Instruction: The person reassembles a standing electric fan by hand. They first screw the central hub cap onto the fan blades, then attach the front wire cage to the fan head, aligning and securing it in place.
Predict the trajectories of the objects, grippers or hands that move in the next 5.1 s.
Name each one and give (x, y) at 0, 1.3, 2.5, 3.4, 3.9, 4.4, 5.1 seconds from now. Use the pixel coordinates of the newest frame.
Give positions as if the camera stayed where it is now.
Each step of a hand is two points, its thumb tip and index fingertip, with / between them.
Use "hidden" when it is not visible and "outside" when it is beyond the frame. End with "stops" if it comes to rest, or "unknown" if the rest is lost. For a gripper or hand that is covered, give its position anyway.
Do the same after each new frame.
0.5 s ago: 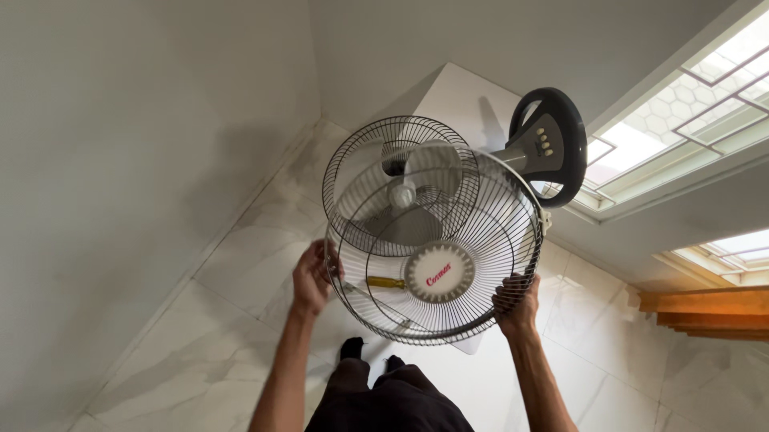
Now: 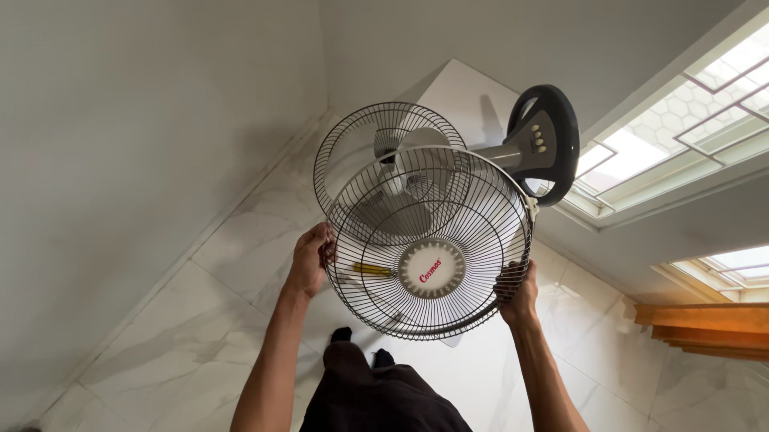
front wire fan cage with red logo: (430, 244) (394, 207) (418, 226) (404, 201) stops
left hand: (324, 225)/(330, 235) (301, 180)/(302, 195) (323, 211)/(326, 224) (310, 187)/(317, 187) (313, 192)/(322, 191) stops
right hand: (529, 258)/(513, 271) (498, 192)/(485, 208) (515, 202)/(504, 217) (495, 179)/(487, 190) stops

